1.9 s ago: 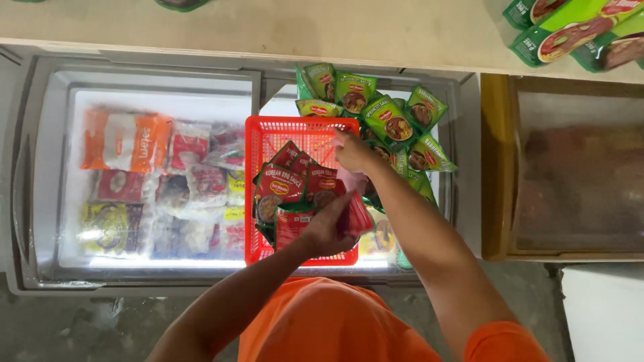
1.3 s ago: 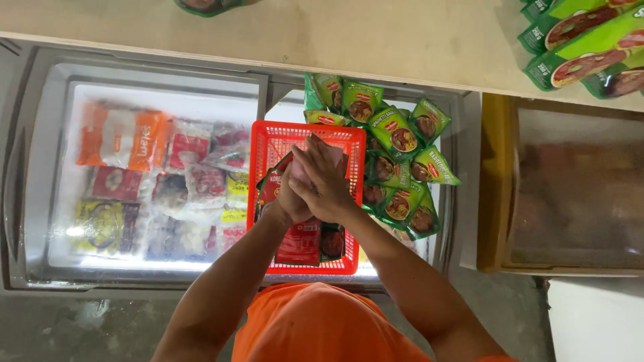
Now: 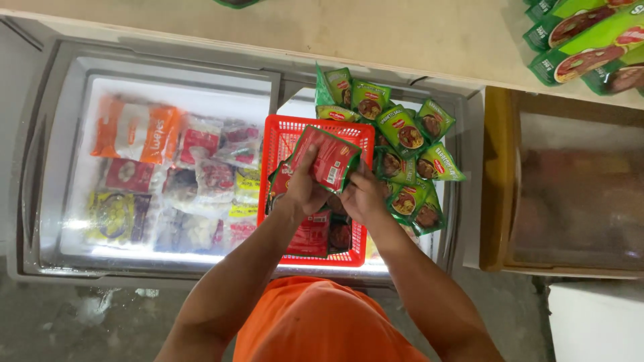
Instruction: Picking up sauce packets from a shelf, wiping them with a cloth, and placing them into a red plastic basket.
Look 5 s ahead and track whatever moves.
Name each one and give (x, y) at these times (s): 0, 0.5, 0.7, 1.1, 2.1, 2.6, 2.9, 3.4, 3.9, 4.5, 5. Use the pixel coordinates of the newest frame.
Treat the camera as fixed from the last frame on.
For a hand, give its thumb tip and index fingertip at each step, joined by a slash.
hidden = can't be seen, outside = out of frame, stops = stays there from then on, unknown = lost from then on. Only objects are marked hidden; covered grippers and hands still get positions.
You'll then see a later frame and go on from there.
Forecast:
pink cloth: (339, 174) (343, 181) hidden hidden hidden (334, 199) (348, 212) (352, 182) (380, 112) (360, 30) (335, 2)
red Korean BBQ sauce packet: (327, 159) (310, 164) (308, 161) (313, 164) (311, 156) (315, 153) (343, 154) (348, 136) (380, 36) outside outside
left hand: (312, 147)/(330, 145) (305, 158)/(316, 157) (303, 158)/(312, 159) (301, 148)/(318, 150) (302, 140)/(316, 145) (291, 133)/(321, 144) (334, 144)/(316, 127) (314, 105)/(324, 106) outside (344, 33)/outside (345, 60)/(342, 27)
right hand: (347, 167)/(349, 159) (342, 181)/(343, 183) (331, 190)/(329, 178) (330, 193)/(330, 182) (318, 204)/(316, 172) (325, 197)/(324, 179) (350, 170)/(347, 172) (362, 158)/(357, 153) (395, 69)/(389, 70) outside outside

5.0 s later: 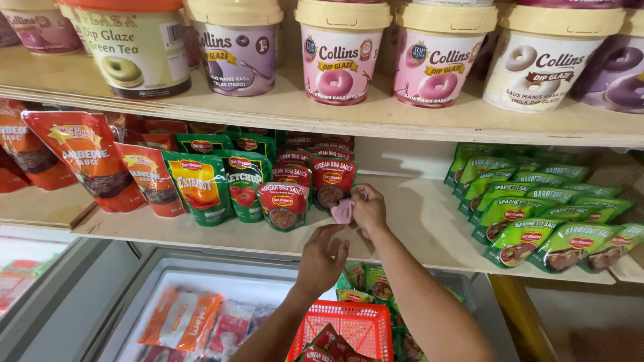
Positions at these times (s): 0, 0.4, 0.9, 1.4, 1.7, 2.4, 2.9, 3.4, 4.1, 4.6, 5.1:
pink cloth: (342, 211) (340, 210) (339, 212) (364, 236) (365, 284) (355, 348) (362, 334) (349, 327) (351, 353) (359, 354) (360, 341)
red Korean BBQ sauce packet: (316, 355) (316, 355) (316, 355) (316, 355) (316, 355) (334, 338) (335, 317) (334, 300) stops
left hand: (344, 243)/(341, 227) (346, 243)/(343, 228) (346, 244)/(343, 230) (346, 275)/(335, 279) (336, 312)/(331, 311) (332, 331)/(322, 328) (327, 321)/(341, 326) (327, 311)/(340, 311) (329, 295)/(342, 297) stops
right hand: (353, 189)/(351, 190) (350, 188)/(349, 189) (349, 191)/(347, 189) (368, 220)/(367, 215) (360, 282)/(360, 276) (344, 352)/(347, 345) (355, 311)/(354, 312) (339, 322)/(333, 307) (349, 330)/(348, 330) (355, 328)/(361, 309) (343, 337)/(358, 306)

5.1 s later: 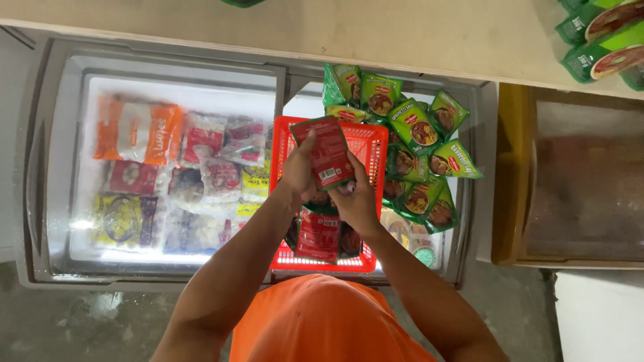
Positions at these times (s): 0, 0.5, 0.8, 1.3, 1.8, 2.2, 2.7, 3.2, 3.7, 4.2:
pink cloth: (347, 187) (343, 204) (340, 212) (345, 213) (349, 214) (348, 211) (375, 149) (390, 110) (376, 86) (363, 57)
red Korean BBQ sauce packet: (324, 153) (321, 162) (330, 165) (347, 157) (329, 161) (344, 158) (358, 101) (374, 8) outside outside
left hand: (311, 131)/(328, 132) (324, 159)/(319, 141) (313, 140)/(337, 158) (339, 157)/(341, 151) (313, 142)/(337, 150) (323, 130)/(343, 145) (336, 75)/(345, 69) outside (294, 38)/outside (297, 46)/outside
right hand: (327, 182)/(349, 149) (338, 184)/(339, 165) (340, 188)/(334, 182) (339, 181)/(336, 190) (363, 181)/(348, 192) (356, 181)/(351, 178) (356, 141)/(361, 133) (370, 49)/(389, 55) (368, 17)/(380, 16) outside

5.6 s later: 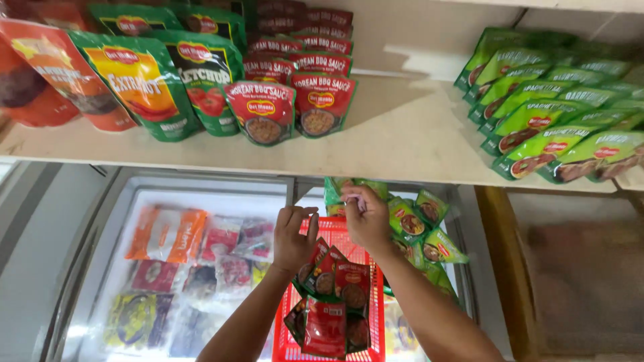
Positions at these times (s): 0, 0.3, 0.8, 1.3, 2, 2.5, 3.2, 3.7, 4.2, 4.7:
pink cloth: (354, 202) (349, 235) (351, 280) (336, 274) (343, 275) (347, 276) (349, 257) (350, 242) (337, 225) (350, 241)
red Korean BBQ sauce packet: (326, 274) (326, 274) (324, 262) (308, 232) (326, 237) (328, 231) (337, 265) (337, 258) (329, 257) (328, 254)
left hand: (316, 217)/(314, 211) (329, 247)/(322, 238) (315, 246)/(309, 246) (301, 226)/(319, 228) (331, 235)/(325, 228) (322, 228)/(321, 226) (345, 273)/(348, 248) (325, 242)/(333, 244) (322, 241)/(332, 249) (311, 253)/(338, 250)
right hand: (351, 196)/(346, 191) (344, 232)/(342, 229) (341, 261)/(343, 257) (332, 254)/(331, 241) (334, 263)/(335, 252) (340, 250)/(342, 247) (343, 243)/(340, 225) (370, 238)/(362, 239) (351, 232)/(343, 231) (363, 240)/(365, 241)

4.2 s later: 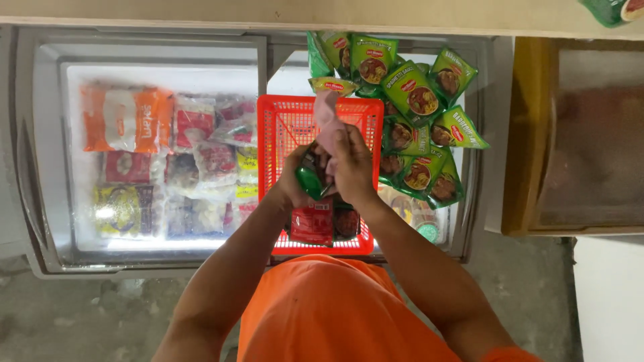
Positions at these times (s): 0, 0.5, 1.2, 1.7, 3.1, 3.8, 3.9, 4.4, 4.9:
pink cloth: (328, 123) (344, 140) (349, 92) outside (314, 44) (332, 91) (336, 128) hidden hidden
red Korean BBQ sauce packet: (315, 173) (317, 165) (322, 136) (303, 20) outside outside stops
left hand: (309, 143)/(322, 154) (295, 160)/(329, 156) (320, 124)/(326, 116) (298, 35)/outside (274, 31)/outside (290, 83)/(285, 71) (311, 121)/(303, 112) (321, 189)/(305, 161) (319, 187)/(304, 165)
right hand: (346, 133)/(335, 130) (360, 139)/(362, 140) (367, 89)/(356, 85) outside (304, 41)/(318, 29) (312, 78)/(333, 90) (318, 118)/(337, 135) (343, 187)/(345, 161) (342, 184)/(335, 162)

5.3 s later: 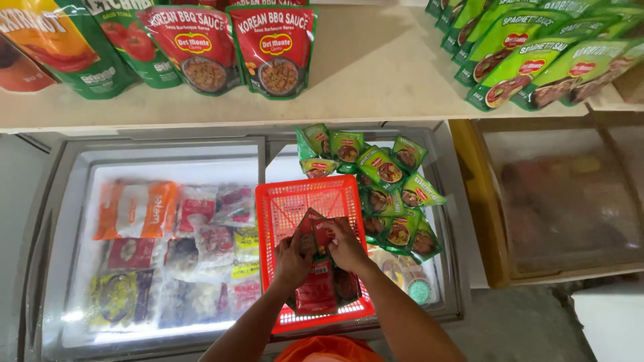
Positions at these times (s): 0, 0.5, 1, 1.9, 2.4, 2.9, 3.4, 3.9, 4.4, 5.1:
pink cloth: hidden hidden hidden hidden (353, 251) (351, 237) (352, 242) (353, 246) (362, 250) (359, 253)
red Korean BBQ sauce packet: (307, 235) (306, 233) (304, 235) (313, 225) (328, 211) (334, 209) (331, 211) (341, 217) (343, 222) (336, 202)
left hand: (310, 252)/(296, 228) (313, 251)/(295, 227) (306, 245)/(303, 245) (312, 222)/(318, 225) (327, 210)/(335, 211) (323, 221)/(328, 209) (333, 224)/(334, 199) (331, 210)/(343, 221) (337, 215)/(336, 217) (307, 189)/(329, 189)
right hand: (332, 242)/(324, 221) (331, 247)/(322, 225) (333, 243)/(326, 224) (346, 233)/(340, 220) (345, 226)/(335, 206) (353, 217)/(345, 207) (342, 233)/(352, 229) (341, 229)/(347, 240) (354, 227)/(351, 232) (351, 219)/(347, 222)

